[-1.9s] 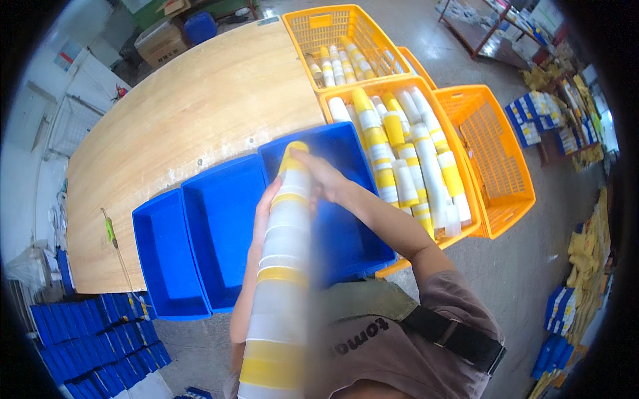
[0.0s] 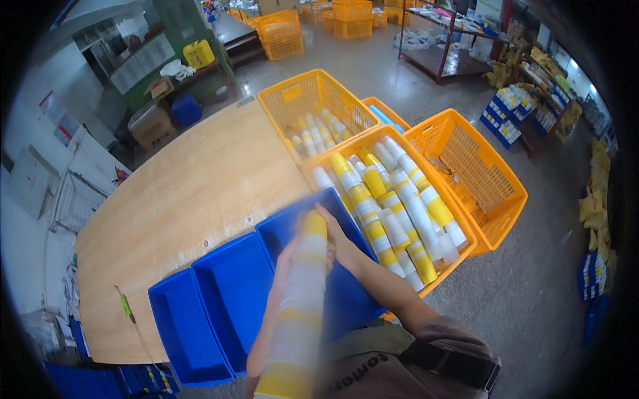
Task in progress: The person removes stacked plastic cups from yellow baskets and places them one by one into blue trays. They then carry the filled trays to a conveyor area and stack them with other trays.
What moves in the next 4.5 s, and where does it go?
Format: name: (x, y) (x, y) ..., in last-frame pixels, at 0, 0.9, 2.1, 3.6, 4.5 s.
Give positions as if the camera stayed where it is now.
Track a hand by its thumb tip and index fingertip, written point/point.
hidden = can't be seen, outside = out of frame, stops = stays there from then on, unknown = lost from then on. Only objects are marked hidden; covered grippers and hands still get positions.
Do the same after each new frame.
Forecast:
long stack of yellow and white cups: (302, 299) (307, 324) (290, 342) (304, 352) (294, 354)
left hand: (298, 237)/(318, 238) (297, 242)/(310, 247) (281, 272)/(295, 280) (295, 287)/(313, 292) (303, 292)/(319, 300)
right hand: (314, 205)/(305, 214) (312, 223)/(299, 238) (290, 241)/(284, 254) (312, 252)/(298, 266) (325, 260)/(311, 271)

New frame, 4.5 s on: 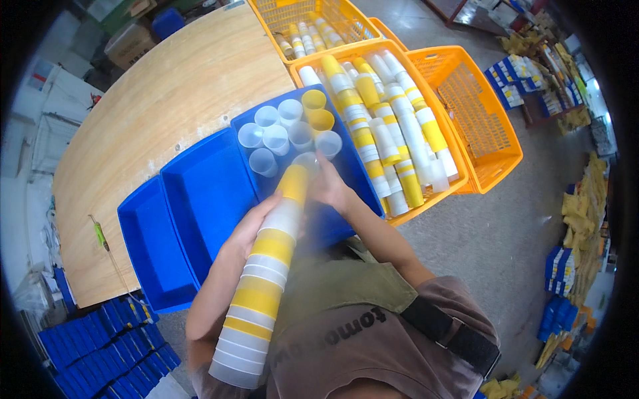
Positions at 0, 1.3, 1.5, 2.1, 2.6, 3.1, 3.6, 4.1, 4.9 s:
long stack of yellow and white cups: (266, 269) (260, 274) (268, 261) (257, 261) (249, 266) (268, 277) (276, 264) (282, 259) (255, 262)
left hand: (279, 194)/(297, 206) (264, 221)/(289, 235) (275, 230)/(295, 233) (253, 231)/(275, 235) (239, 229)/(267, 232) (275, 261)/(283, 258) (282, 244)/(291, 248) (282, 243)/(293, 250) (260, 273)/(255, 249)
right hand: (306, 162)/(290, 174) (310, 183)/(297, 186) (320, 186)/(300, 196) (307, 207)/(314, 193) (294, 188)/(278, 199) (300, 208)/(289, 217) (301, 219)/(289, 221) (324, 202)/(307, 207) (327, 198)/(316, 202)

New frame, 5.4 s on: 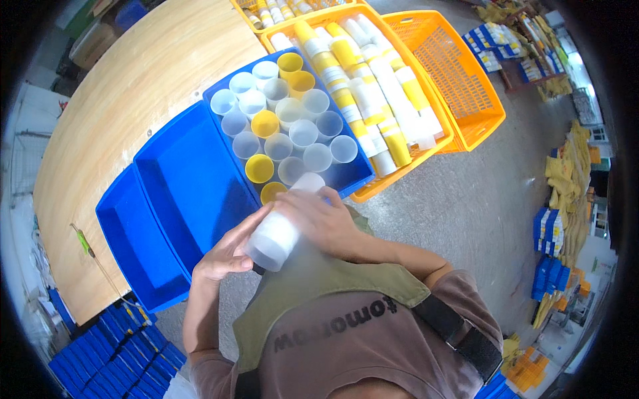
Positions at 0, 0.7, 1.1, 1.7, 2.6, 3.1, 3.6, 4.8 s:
long stack of yellow and white cups: (285, 224) (294, 221) (257, 218) (289, 219) (221, 215) (221, 224) (192, 148) hidden
left hand: (259, 262)/(269, 205) (280, 236)/(281, 203) (231, 229)/(228, 202) (268, 221)/(270, 201) (206, 227)/(196, 220) (203, 231)/(195, 225) (181, 159)/(181, 153) (264, 139)/(252, 119)
right hand: (302, 227)/(286, 203) (332, 215)/(319, 189) (367, 175)/(382, 142) (327, 212)/(317, 175) (316, 192)/(321, 149) (284, 204)/(269, 163) (291, 222)/(275, 191) (388, 131)/(396, 116)

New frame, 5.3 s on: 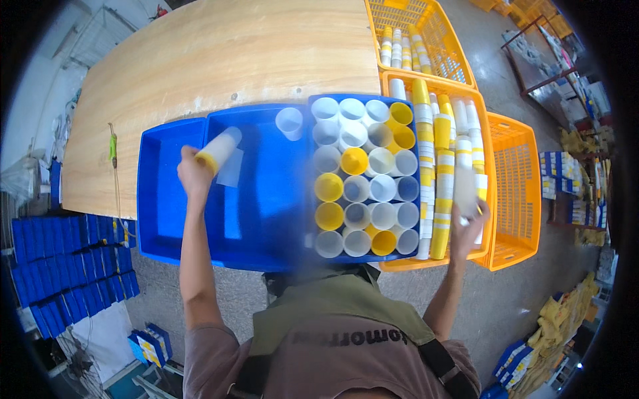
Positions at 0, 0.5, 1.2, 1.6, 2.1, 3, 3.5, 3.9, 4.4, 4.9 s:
short stack of white cups with yellow rim: (218, 152) (198, 144) (246, 158) hidden hidden hidden hidden hidden hidden hidden
stack of white cups with one yellow band: (463, 165) (463, 165) (463, 165) (464, 186) (451, 155) (154, 258) (179, 249) (199, 249) (182, 250) (165, 247)
left hand: (204, 157)/(197, 154) (182, 141)/(186, 134) (237, 141)/(246, 132) (253, 142)/(254, 115) (298, 183)/(300, 169) (183, 199)/(211, 207) (210, 203)/(231, 219) (230, 208)/(242, 221) (216, 220)/(226, 227) (200, 208)/(222, 220)
right hand: (453, 209)/(473, 201) (257, 143)/(254, 120) (305, 134)/(307, 118) (443, 181)/(456, 179) (444, 207)/(465, 192) (236, 157)/(217, 171) (240, 182)/(229, 192) (268, 176)/(261, 180) (237, 182)/(234, 184) (245, 181)/(229, 184)

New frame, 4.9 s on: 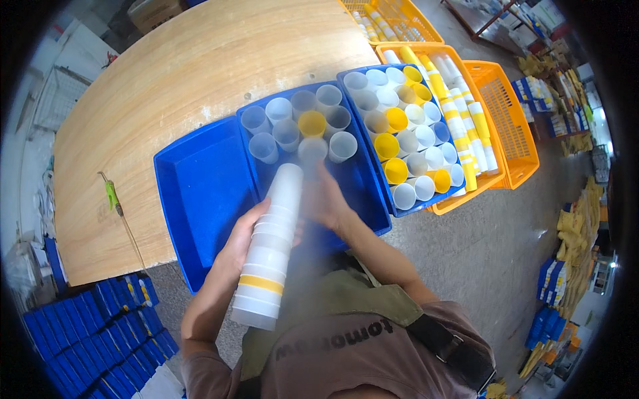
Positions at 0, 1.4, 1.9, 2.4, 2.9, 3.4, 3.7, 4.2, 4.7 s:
stack of white cups with one yellow band: (271, 247) (260, 276) (294, 263) (286, 256) (285, 273) (316, 250) (323, 250) (308, 256) (322, 271)
left hand: (274, 202)/(295, 211) (265, 262)/(276, 247) (296, 231)/(305, 235) (275, 243)/(291, 250) (297, 275)/(278, 266) (299, 277)/(299, 238) (296, 268)/(304, 242) (279, 264)/(290, 244) (295, 271)/(298, 257)
right hand: (308, 162)/(285, 175) (298, 176)/(273, 190) (345, 174)/(320, 183) (293, 205)/(283, 213) (292, 211)/(286, 220) (327, 216)/(309, 222) (331, 211)/(311, 216) (363, 202)/(329, 205) (337, 195)/(313, 200)

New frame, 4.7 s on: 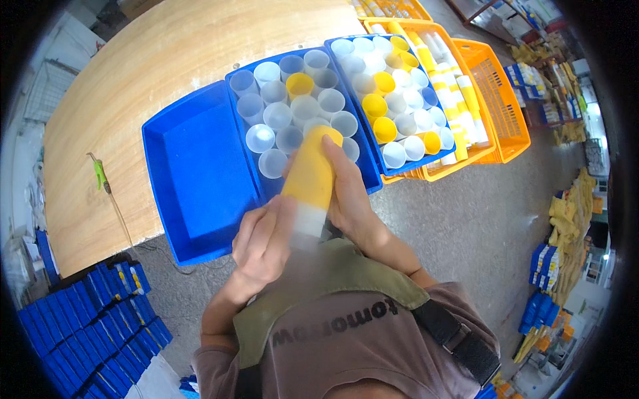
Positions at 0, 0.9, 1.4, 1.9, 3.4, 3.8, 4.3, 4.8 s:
stack of white cups with one yellow band: (310, 188) (287, 170) (326, 173) (269, 217) (286, 211) hidden hidden hidden
left hand: (282, 220)/(285, 201) (273, 233)/(263, 186) (311, 217)/(276, 176) (277, 241)/(273, 219) (253, 225)/(248, 225) (279, 221)/(273, 219) (277, 214)/(274, 195) (356, 180)/(354, 167)
right hand: (325, 137)/(301, 147) (280, 122)/(264, 127) (342, 127)/(346, 119) (322, 167)/(302, 175) (326, 225)/(325, 185) (359, 189)/(370, 158) (352, 188)/(352, 170) (441, 138)/(454, 136)

